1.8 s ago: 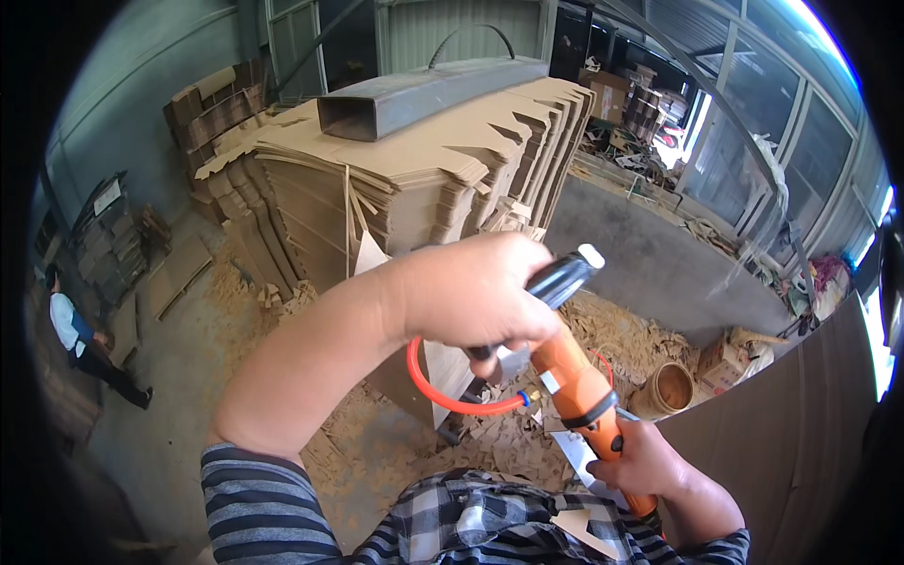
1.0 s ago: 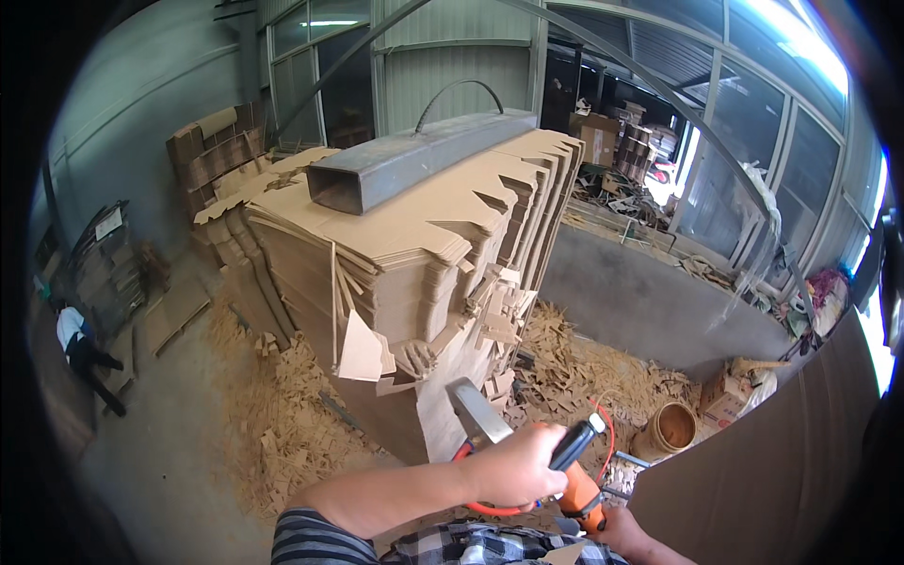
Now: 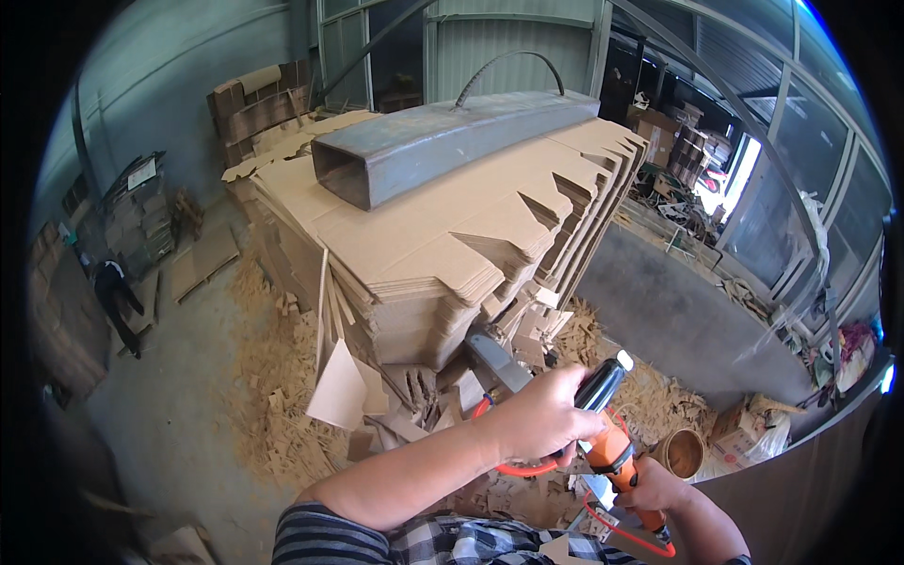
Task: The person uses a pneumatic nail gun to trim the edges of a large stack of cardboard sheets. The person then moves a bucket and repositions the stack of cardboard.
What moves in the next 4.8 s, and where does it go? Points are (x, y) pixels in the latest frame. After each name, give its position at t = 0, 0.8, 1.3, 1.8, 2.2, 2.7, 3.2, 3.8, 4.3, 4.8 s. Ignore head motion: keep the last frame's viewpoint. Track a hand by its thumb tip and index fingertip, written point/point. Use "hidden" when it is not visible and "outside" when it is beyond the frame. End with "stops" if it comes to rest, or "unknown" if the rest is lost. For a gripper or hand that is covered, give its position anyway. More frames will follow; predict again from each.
orange pneumatic cardboard stripping tool: (593, 431) (579, 477) (569, 467) (518, 507) (525, 511) (528, 525) (589, 513) (631, 405) (608, 404) (616, 426)
left hand: (604, 427)/(605, 397) (587, 468)/(586, 456) (598, 523)/(609, 463) (505, 554)/(528, 501) (501, 536)/(535, 494) (501, 550)/(527, 523) (582, 553)/(621, 503) (654, 385)/(644, 379) (619, 392)/(619, 381) (635, 412)/(636, 402)
right hand: (618, 504)/(618, 491) (590, 528)/(595, 514) (595, 541)/(599, 526) outside/(551, 554) outside/(544, 558) outside outside/(583, 555) (634, 477)/(636, 469) (611, 473)/(616, 463) (613, 487)/(619, 474)

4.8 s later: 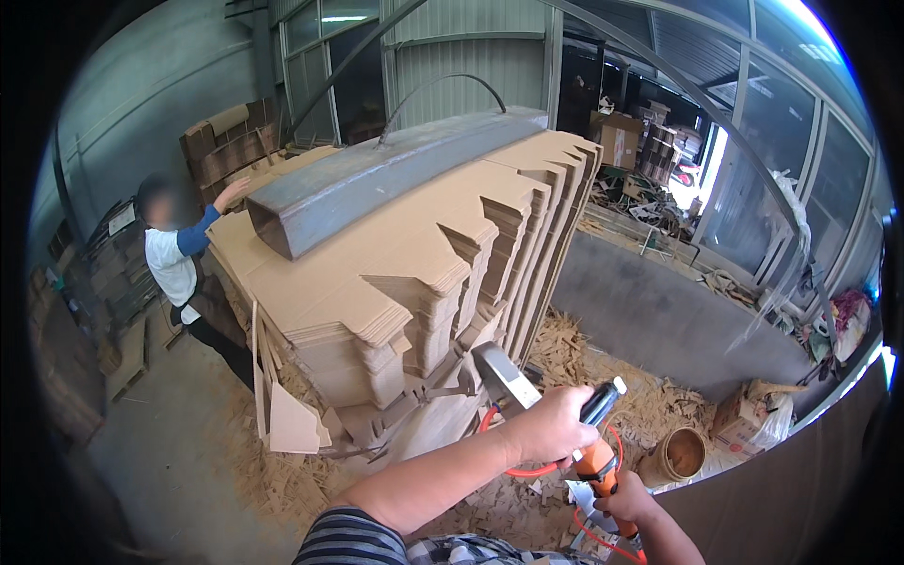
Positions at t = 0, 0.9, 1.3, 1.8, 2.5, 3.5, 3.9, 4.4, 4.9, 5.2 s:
orange pneumatic cardboard stripping tool: (586, 446) (606, 407) (579, 369) (568, 378) (558, 394) (544, 414) (539, 419) (540, 429) (594, 421) (579, 392)
left hand: (593, 435)/(596, 423) (615, 380)/(612, 376) (571, 339)/(569, 337) (561, 346)/(560, 343) (552, 371)/(551, 366) (539, 394)/(539, 384) (533, 402)/(532, 395) (535, 415)/(535, 413) (622, 440)/(616, 420) (601, 403)/(593, 394)
right hand: (596, 505)/(602, 491) (619, 470)/(622, 461) (611, 443)/(615, 434) (603, 450)/(607, 445) (586, 452)/(589, 447) (567, 462)/(569, 455) (563, 464)/(565, 462) (571, 475)/(575, 472) (623, 490)/(627, 480) (619, 468)/(625, 456)

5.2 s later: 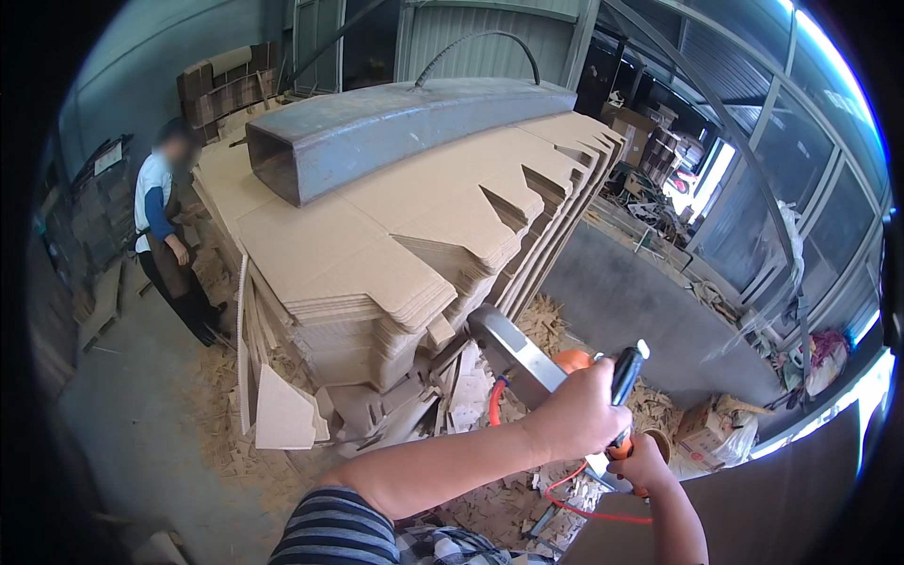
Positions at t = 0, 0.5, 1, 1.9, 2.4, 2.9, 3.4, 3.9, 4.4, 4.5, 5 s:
orange pneumatic cardboard stripping tool: (586, 388) (576, 380) (577, 409) (537, 414) (530, 427) (513, 433) (502, 439) (553, 470) (565, 450) stops
left hand: (624, 408)/(614, 396) (615, 394)/(604, 375) (588, 394)/(578, 387) (545, 414)/(543, 404) (529, 425)/(529, 409) (508, 437)/(509, 425) (492, 439)/(499, 427) (565, 488)/(566, 462) (595, 493)/(579, 470) (585, 485)/(568, 470) (563, 457)/(560, 442)
right hand: (610, 468)/(615, 457) (604, 465)/(606, 453) (599, 468)/(598, 460) (567, 472)/(568, 461) (550, 473)/(552, 469) (533, 476)/(535, 471) (518, 481)/(523, 478) (562, 513)/(570, 505) (585, 514)/(592, 500) stops

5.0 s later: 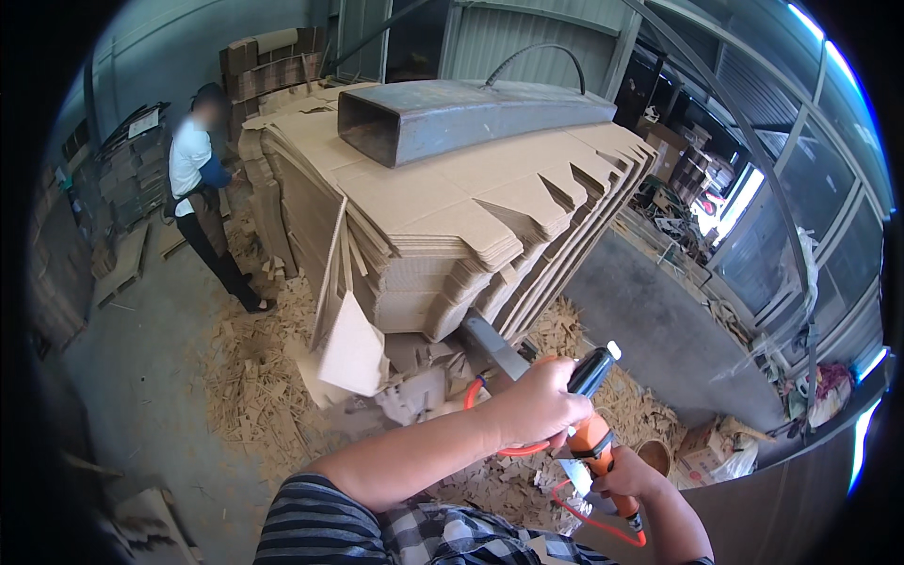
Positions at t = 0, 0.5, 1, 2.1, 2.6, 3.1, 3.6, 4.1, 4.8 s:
orange pneumatic cardboard stripping tool: (582, 421) (559, 426) (536, 426) (507, 430) (497, 439) (494, 448) (587, 494) (558, 483) (533, 477)
left hand: (589, 409)/(586, 397) (560, 415)/(561, 404) (535, 428)/(539, 412) (500, 437)/(506, 417) (489, 442)/(497, 424) (488, 445)/(496, 439) (595, 526)/(603, 504) (536, 518)/(532, 503) (491, 466)/(489, 466)
right hand: (594, 487)/(594, 476) (573, 483)/(576, 472) (552, 478)/(557, 468) (528, 477)/(528, 470) (516, 484)/(517, 479) (513, 499)/(518, 496) outside/(584, 557) (573, 550)/(585, 534) (561, 562)/(572, 542)

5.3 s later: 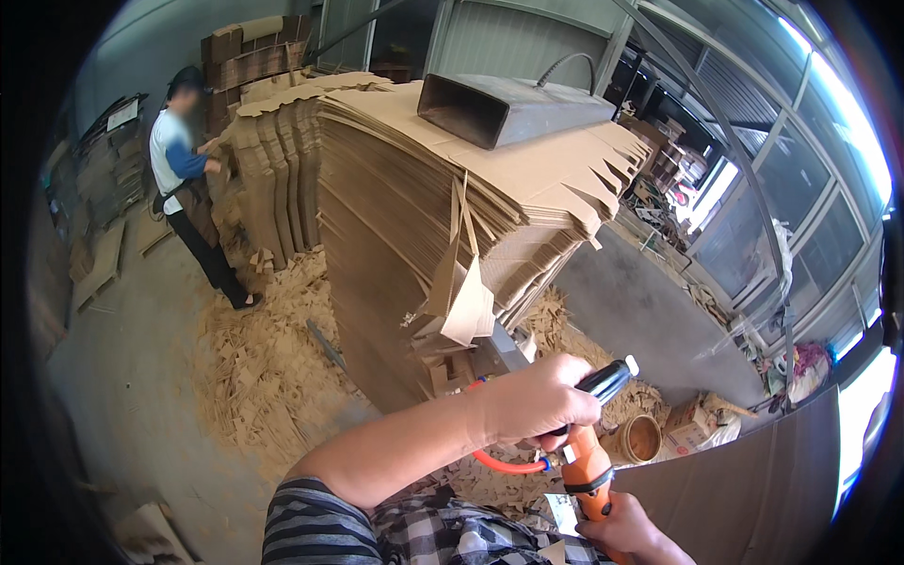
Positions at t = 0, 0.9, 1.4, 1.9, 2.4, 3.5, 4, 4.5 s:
orange pneumatic cardboard stripping tool: (579, 444) (531, 451) (499, 471) (511, 447) (493, 446) (481, 466) (459, 508) (408, 531)
left hand: (593, 414)/(587, 417) (529, 447)/(553, 417) (497, 471)/(515, 440) (509, 442)/(523, 417) (489, 444)/(498, 425) (468, 471)/(469, 460) (428, 516)/(425, 509) (371, 542)/(367, 538)
right hand: (576, 529)/(585, 514) (521, 526)/(530, 519) (499, 537)/(508, 527) (509, 518)/(514, 508) (497, 508)/(501, 499) (500, 517)/(502, 512) (495, 537)/(492, 536) (443, 548)/(441, 546)

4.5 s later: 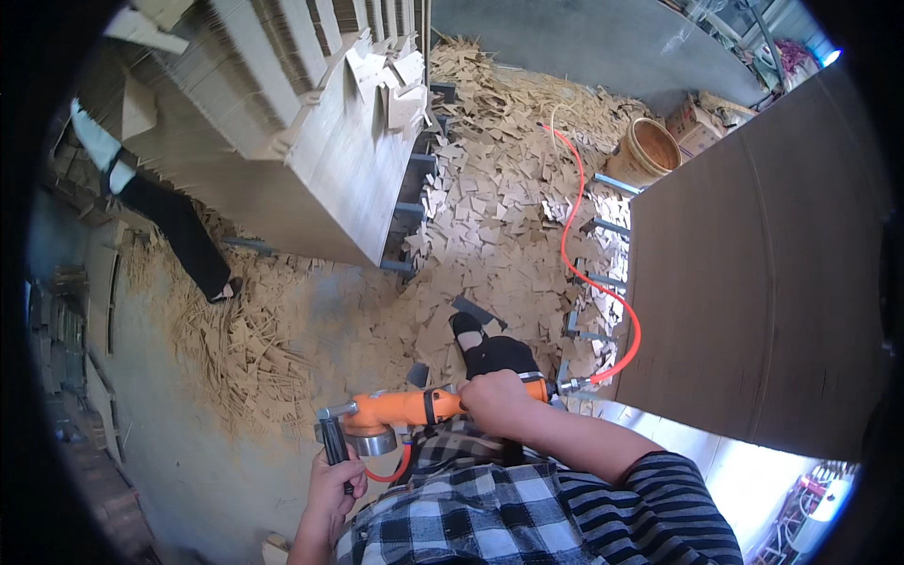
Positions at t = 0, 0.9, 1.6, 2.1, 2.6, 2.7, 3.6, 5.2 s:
orange pneumatic cardboard stripping tool: (403, 410) (375, 457) (396, 426) (436, 434) (457, 429) (450, 427) (471, 446) (385, 215)
black-topped step stool: (466, 322) (466, 322) (483, 380) (548, 462) (589, 450) (594, 450) hidden hidden
left hand: (358, 464)/(350, 459) (359, 509)/(358, 518) (366, 471)/(358, 483) (398, 467)/(391, 472) (427, 458)/(421, 462) (418, 457)/(414, 461) (474, 493)/(465, 481) (319, 186)/(337, 155)
right hand: (475, 406)/(472, 402) (491, 384)/(502, 384) (486, 379)/(488, 388) (548, 472)/(550, 480) (589, 474)/(593, 474) (584, 477)/(594, 473) (511, 466)/(515, 447) (405, 257)/(417, 231)

